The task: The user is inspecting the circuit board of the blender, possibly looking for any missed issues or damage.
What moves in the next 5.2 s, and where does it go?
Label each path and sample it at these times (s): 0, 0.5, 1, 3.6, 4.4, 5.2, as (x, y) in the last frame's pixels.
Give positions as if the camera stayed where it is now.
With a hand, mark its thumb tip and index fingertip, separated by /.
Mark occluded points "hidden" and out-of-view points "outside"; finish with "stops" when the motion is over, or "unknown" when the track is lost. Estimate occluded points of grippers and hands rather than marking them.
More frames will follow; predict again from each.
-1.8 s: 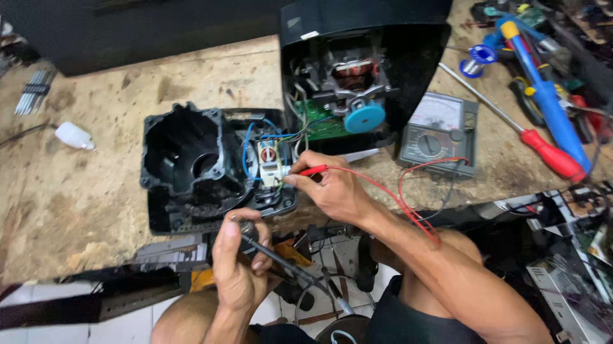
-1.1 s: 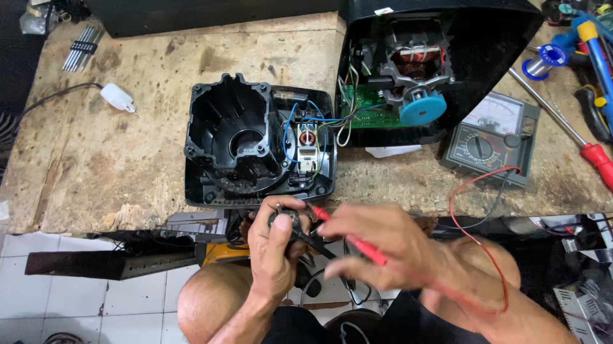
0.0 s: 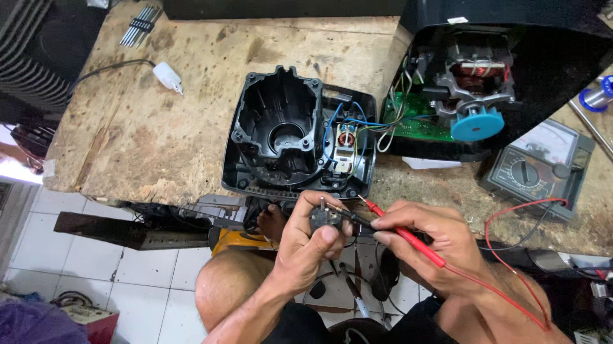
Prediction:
red multimeter probe: (402, 232) (403, 231) (385, 134) (354, 131) (364, 118) (364, 120)
black multimeter probe: (369, 225) (374, 225) (398, 257) (373, 275) (403, 273) (416, 277)
black power plug with cord: (326, 220) (330, 228) (352, 257) (324, 262) (346, 271) (354, 272)
left hand: (333, 230)/(336, 207) (338, 243)/(336, 214) (365, 280)/(360, 242) (327, 247)/(338, 270) (358, 298)/(353, 252) (344, 285)/(362, 253)
right hand: (377, 235)/(373, 227) (382, 236)/(373, 226) (371, 136)/(369, 126) (358, 125)/(361, 129) (352, 120)/(355, 114) (355, 124)/(354, 116)

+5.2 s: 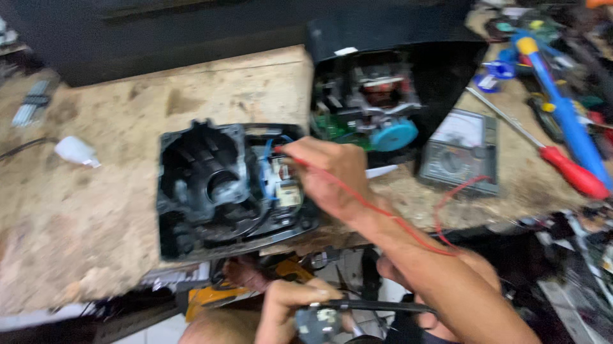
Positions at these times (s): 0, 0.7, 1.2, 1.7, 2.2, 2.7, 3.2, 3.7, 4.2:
red multimeter probe: (290, 156) (275, 166) (283, 153) (287, 153) (282, 154) stops
black multimeter probe: (378, 306) (359, 288) (359, 294) (354, 307) (352, 307) (364, 299) (365, 296) (365, 297) (370, 301)
black power plug with cord: (318, 323) (292, 306) (305, 313) (303, 325) (303, 324) (303, 319) (304, 314) (307, 317) (313, 319)
left hand: outside/(323, 297) (300, 310)/(289, 280) (324, 336)/(309, 290) outside/(311, 303) outside/(310, 304) (328, 342)/(305, 292) (326, 338)/(303, 285) (329, 340)/(306, 287) outside/(317, 294)
right hand: (282, 162)/(279, 155) (286, 158)/(285, 170) (271, 157)/(278, 152) (278, 154)/(286, 154) (270, 157)/(279, 157) (280, 156)/(286, 159) (276, 160)/(288, 162) (275, 160)/(286, 162) (275, 162)/(283, 158)

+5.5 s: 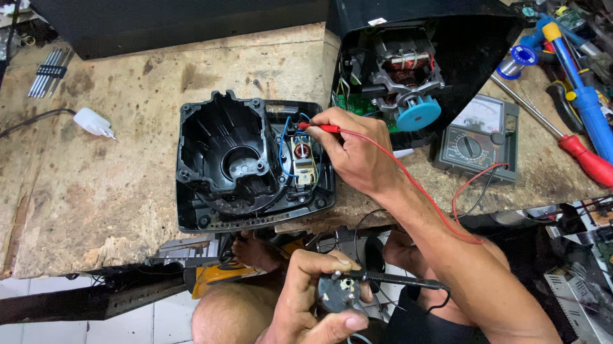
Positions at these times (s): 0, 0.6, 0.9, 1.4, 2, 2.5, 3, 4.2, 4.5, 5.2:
red multimeter probe: (319, 127) (312, 130) (310, 134) (330, 136) (330, 189) (348, 192) (335, 190) (335, 188) (337, 190) (352, 177)
black multimeter probe: (393, 279) (401, 276) (401, 276) (409, 293) (412, 292) (417, 291) (420, 291) (427, 291) (426, 292) (423, 297)
black power plug with cord: (339, 291) (342, 290) (351, 290) (367, 300) (376, 300) (381, 299) (383, 300) (389, 298) (393, 301) (393, 307)
left hand: (360, 321)/(344, 273) (362, 315)/(346, 266) (370, 316)/(352, 270) (385, 326)/(377, 278) (393, 326)/(387, 282) (399, 325)/(390, 282) (401, 330)/(392, 279) (409, 327)/(397, 281) (412, 330)/(401, 282) (411, 336)/(403, 286)
right hand: (309, 129)/(315, 129) (306, 138)/(306, 131) (298, 141)/(300, 135) (324, 137)/(323, 133) (319, 194)/(319, 190) (342, 194)/(339, 191) (327, 196)/(330, 192) (332, 195)/(327, 189) (333, 199)/(329, 192) (352, 180)/(346, 173)

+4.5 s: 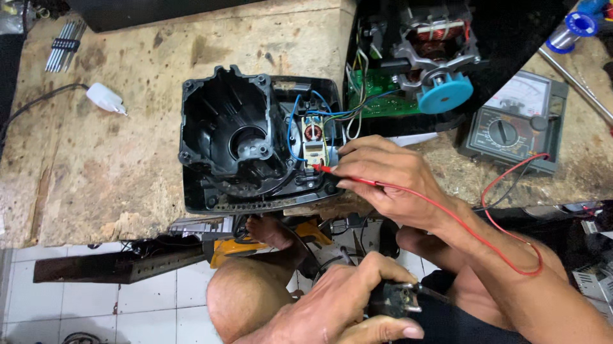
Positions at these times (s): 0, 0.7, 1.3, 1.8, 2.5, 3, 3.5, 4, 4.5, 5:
red multimeter probe: (345, 176) (362, 162) (361, 163) (361, 163) (360, 161) (354, 165) (358, 163) (378, 169) (399, 211) (394, 215)
black multimeter probe: (433, 293) (429, 297) (428, 299) (428, 298) (426, 299) (427, 299) (440, 294) (384, 224) (393, 232) (389, 239)
black power plug with cord: (396, 299) (395, 304) (395, 306) (394, 306) (393, 308) (395, 307) (396, 300) (336, 236) (346, 233) (346, 243)
left hand: (412, 333)/(407, 279) (411, 338)/(409, 283) (409, 334)/(409, 286) (407, 335)/(409, 288) (404, 335)/(409, 292) (408, 336)/(411, 292) (417, 334)/(409, 287) (356, 246)/(338, 217) (366, 246)/(357, 218) (362, 245)/(366, 221)
right hand: (339, 185)/(336, 177) (362, 166)/(356, 157) (360, 165)/(354, 159) (359, 165)/(355, 158) (358, 162)/(354, 156) (351, 172)/(349, 165) (353, 172)/(348, 163) (372, 188)/(360, 188) (397, 247)/(387, 234) (393, 252)/(386, 242)

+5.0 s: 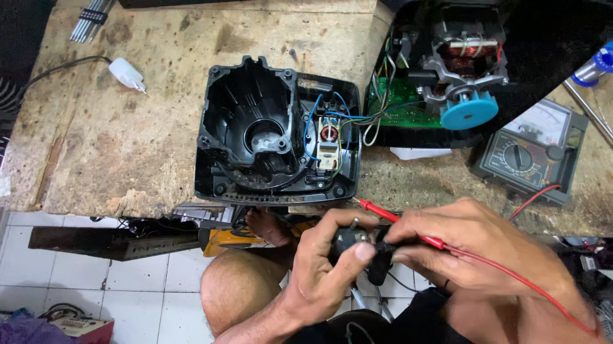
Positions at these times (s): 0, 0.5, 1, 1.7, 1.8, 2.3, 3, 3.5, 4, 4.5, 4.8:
red multimeter probe: (401, 223) (387, 175) (369, 170) (372, 172) (370, 171) (371, 175) (374, 167) (377, 163) (374, 166) (375, 160) (379, 158)
black multimeter probe: (395, 246) (413, 287) (409, 289) (426, 290) (425, 290) (420, 291) (423, 291) (423, 289) (427, 288) (431, 296) (435, 298)
black power plug with cord: (351, 244) (373, 291) (377, 298) (390, 298) (390, 298) (388, 301) (393, 301) (393, 302) (396, 302) (403, 308) (408, 309)
left hand: (368, 248)/(374, 225) (402, 309)/(398, 267) (404, 315)/(399, 275) (420, 318)/(414, 277) (419, 317)/(413, 276) (419, 321)/(411, 277) (422, 319)/(414, 279) (417, 313)/(412, 279) (420, 314)/(414, 278) (411, 308)/(424, 287) (416, 310)/(427, 291)
right hand: (396, 259)/(390, 248) (388, 181)/(376, 171) (367, 175)/(361, 170) (369, 178)/(359, 171) (367, 178)/(358, 170) (366, 181)/(354, 177) (368, 172)/(358, 167) (370, 167)/(363, 161) (366, 166)/(364, 171) (366, 164)/(364, 162) (371, 161)/(368, 159)

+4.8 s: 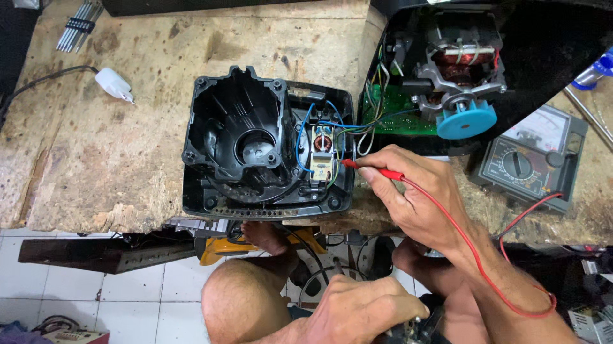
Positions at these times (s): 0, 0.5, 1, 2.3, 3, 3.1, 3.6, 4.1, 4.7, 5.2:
red multimeter probe: (373, 169) (370, 171) (373, 168) (372, 167) (432, 214) (428, 220) (424, 242) (423, 241) (414, 249) (406, 247)
black multimeter probe: (433, 321) (434, 319) (441, 320) (450, 314) (408, 269) (390, 264) (393, 270) (396, 279) (396, 289) (395, 293)
black power plug with cord: (404, 333) (403, 332) (403, 330) (404, 312) (342, 249) (330, 248) (327, 251) (326, 254) (324, 261) (322, 267)
left hand: (413, 336)/(424, 312) (419, 327)/(426, 313) (415, 320)/(421, 312) (437, 334)/(420, 298) (354, 255)/(348, 231) (339, 255)/(335, 235) (337, 260)/(331, 237) (332, 267)/(335, 236) (329, 275)/(334, 242) (325, 273)/(332, 244)
right hand: (365, 173)/(361, 170) (363, 170)/(359, 175) (365, 165)/(360, 173) (365, 169)/(355, 168) (439, 213)/(415, 210) (427, 219)/(408, 220) (427, 245)/(403, 244) (436, 242)/(407, 244) (437, 250)/(403, 250) (426, 245)/(400, 250)

